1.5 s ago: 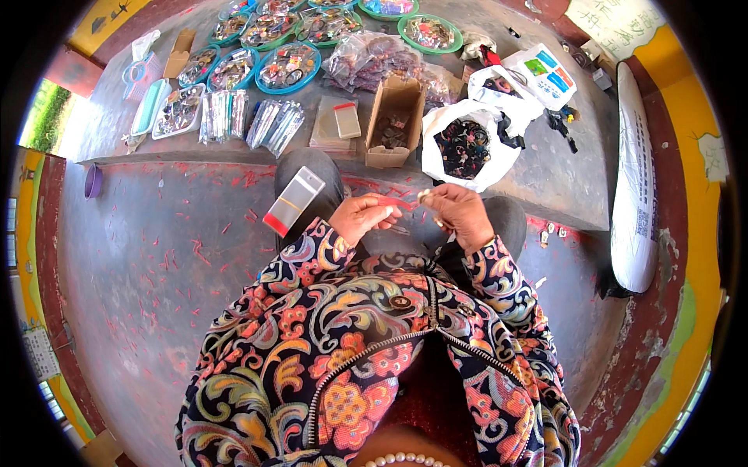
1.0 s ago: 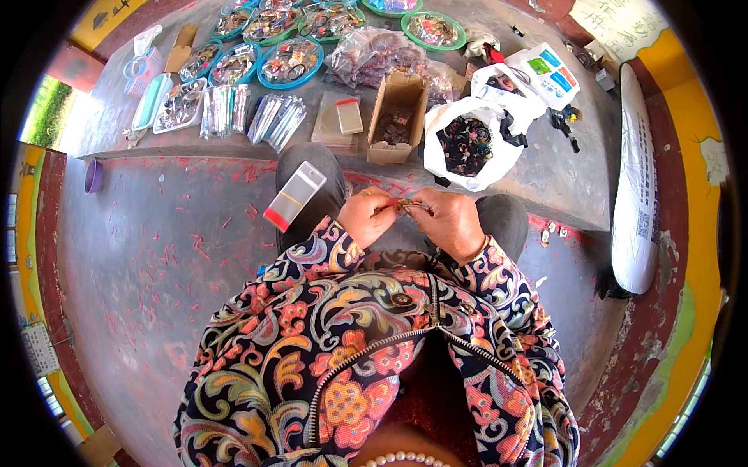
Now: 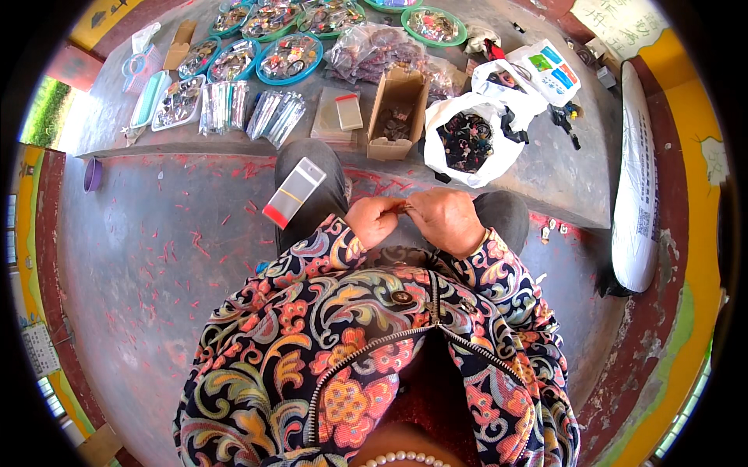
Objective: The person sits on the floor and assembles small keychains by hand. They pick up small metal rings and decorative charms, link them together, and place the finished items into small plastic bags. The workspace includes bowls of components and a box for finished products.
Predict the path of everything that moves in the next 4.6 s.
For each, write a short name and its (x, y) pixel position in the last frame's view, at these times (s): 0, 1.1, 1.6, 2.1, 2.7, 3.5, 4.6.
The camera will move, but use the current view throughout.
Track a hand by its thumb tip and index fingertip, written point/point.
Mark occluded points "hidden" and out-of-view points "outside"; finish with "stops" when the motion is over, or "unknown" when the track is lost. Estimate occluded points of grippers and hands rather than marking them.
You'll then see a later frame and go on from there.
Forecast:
gold ring keychain with charm: (402, 208) (405, 214) (404, 215) (400, 210) (400, 212) (394, 213) (396, 225)
left hand: (393, 213)/(404, 205) (398, 209)/(410, 204) (397, 206)/(409, 202) (385, 195)/(402, 193) (386, 195)/(401, 197) (394, 197)/(398, 204) (397, 211)/(404, 215)
right hand: (414, 210)/(422, 210) (417, 208)/(413, 202) (416, 219)/(405, 210) (425, 205)/(422, 182) (428, 204)/(420, 189) (419, 232)/(408, 214) (409, 223)/(407, 216)

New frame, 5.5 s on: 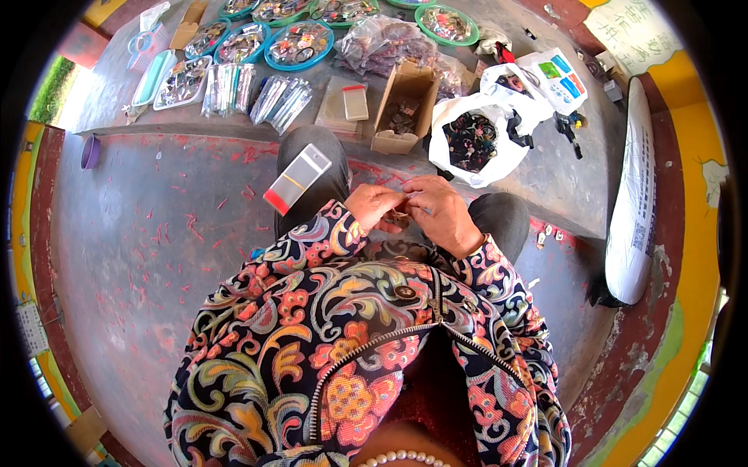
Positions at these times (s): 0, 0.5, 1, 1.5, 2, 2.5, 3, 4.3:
small clear self-seal plastic bag: (396, 216) (398, 213) (398, 216) (400, 219) (408, 199) (422, 183) (411, 182) (403, 190)
gold ring keychain with charm: (397, 218) (399, 214) (398, 218) (400, 222) (408, 208) (421, 183) (407, 181) (406, 191)
left hand: (400, 192)/(407, 202) (395, 189)/(403, 199) (401, 193)/(406, 205) (405, 200)/(410, 213) (400, 176)/(406, 187) (397, 188)/(410, 179) (383, 176)/(393, 168) (395, 190)/(401, 180)
right hand: (417, 208)/(411, 204) (429, 213)/(410, 203) (414, 219)/(405, 212) (411, 228)/(406, 220) (420, 211)/(414, 206) (434, 187)/(429, 180) (419, 200)/(408, 184) (432, 194)/(433, 191)

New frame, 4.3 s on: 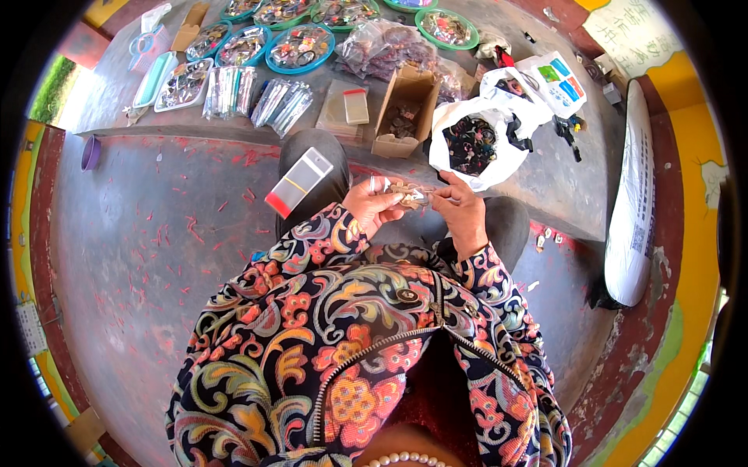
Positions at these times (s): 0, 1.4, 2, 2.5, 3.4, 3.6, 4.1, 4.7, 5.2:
small clear self-seal plastic bag: (404, 194) (411, 201) (412, 204) (413, 200) (415, 208) stops
gold ring keychain with charm: (407, 195) (411, 203) (412, 206) (412, 201) (415, 211) stops
left hand: (396, 194)/(402, 184) (410, 201)/(419, 196) (414, 207)/(425, 197) (414, 204)/(424, 195) (412, 210)/(423, 204) stops

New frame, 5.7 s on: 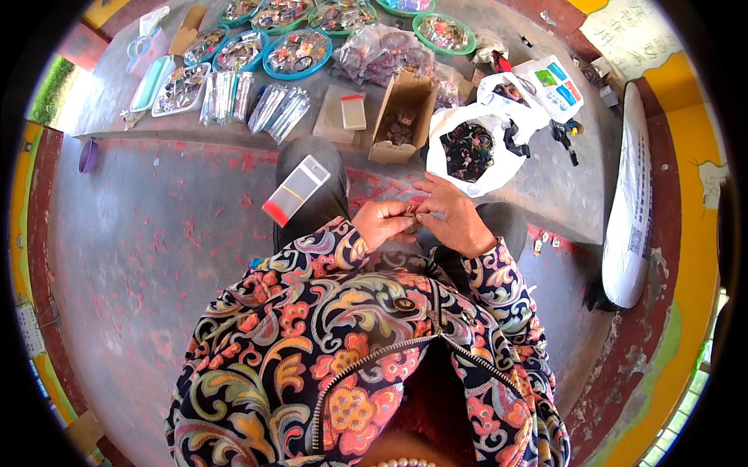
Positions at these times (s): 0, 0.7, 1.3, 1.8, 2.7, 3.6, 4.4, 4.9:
small clear self-seal plastic bag: (411, 216) (408, 205) (408, 207) (412, 207) (413, 199) stops
left hand: (411, 219)/(421, 211) (400, 199)/(412, 197) (399, 196)/(409, 194) (400, 193)/(405, 192) (399, 191)/(407, 192) (398, 187)/(404, 187) (398, 184)/(407, 186) (396, 181)/(407, 181)
right hand: (424, 219)/(421, 213) (415, 203)/(421, 191) (422, 200)/(424, 200) (423, 201)/(422, 201) (424, 201)/(426, 200) (424, 199)/(423, 199) (425, 204)/(424, 205) (431, 194)/(426, 196)

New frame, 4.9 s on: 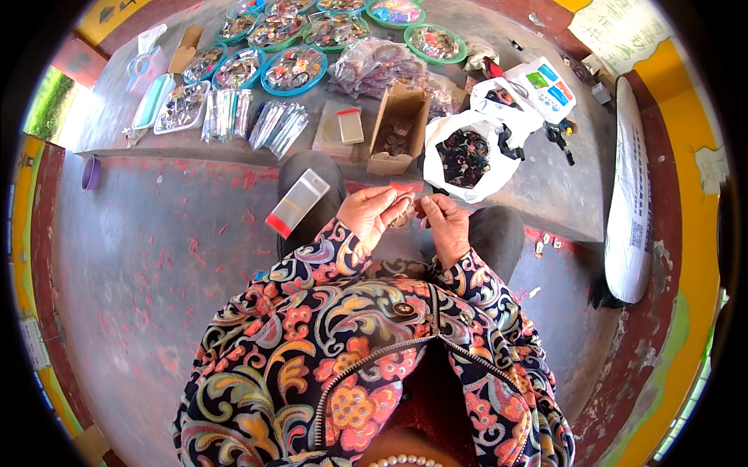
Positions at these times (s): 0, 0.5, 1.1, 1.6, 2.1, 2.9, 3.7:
small clear self-seal plastic bag: (403, 209) (403, 208) hidden hidden (405, 217) (402, 220) (400, 225)
thin red adhesive backing strip: hidden hidden hidden hidden (411, 207) (441, 208) hidden
left hand: (390, 190)/(400, 191) (400, 204)/(408, 194) (401, 212)/(409, 200) (401, 215)/(410, 204) (402, 214)/(408, 206) (395, 206)/(405, 208) (390, 207)/(401, 208)
right hand: (424, 202)/(420, 204) (415, 203)/(415, 194) (416, 209)/(414, 203) (415, 212)/(414, 206) (419, 212)/(418, 206) (459, 208)/(459, 208) (551, 279)/(552, 276)

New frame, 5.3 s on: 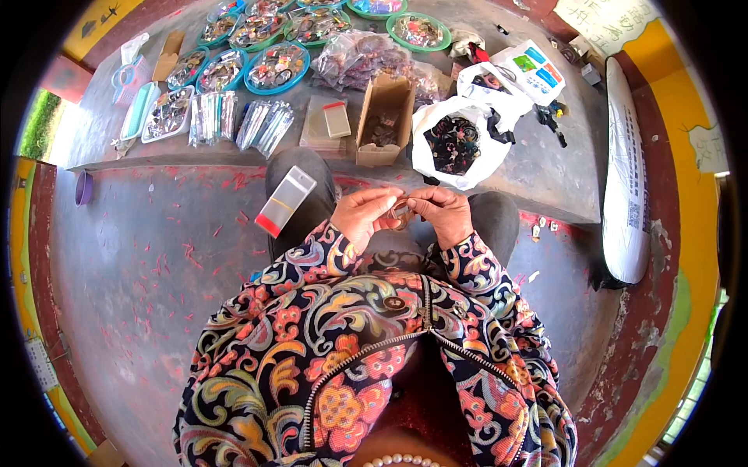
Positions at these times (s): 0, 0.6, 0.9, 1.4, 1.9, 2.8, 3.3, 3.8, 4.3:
gold ring keychain with charm: (399, 217) (399, 226) (399, 231) (398, 233) (398, 231) (396, 225) stops
left hand: (387, 197)/(397, 192) (392, 201)/(398, 202) (391, 203)/(398, 202) (386, 203)/(397, 202) (389, 205)/(398, 202) (389, 202)/(398, 199) (386, 201)/(397, 197) (397, 210)/(396, 212) (390, 192)/(396, 196)

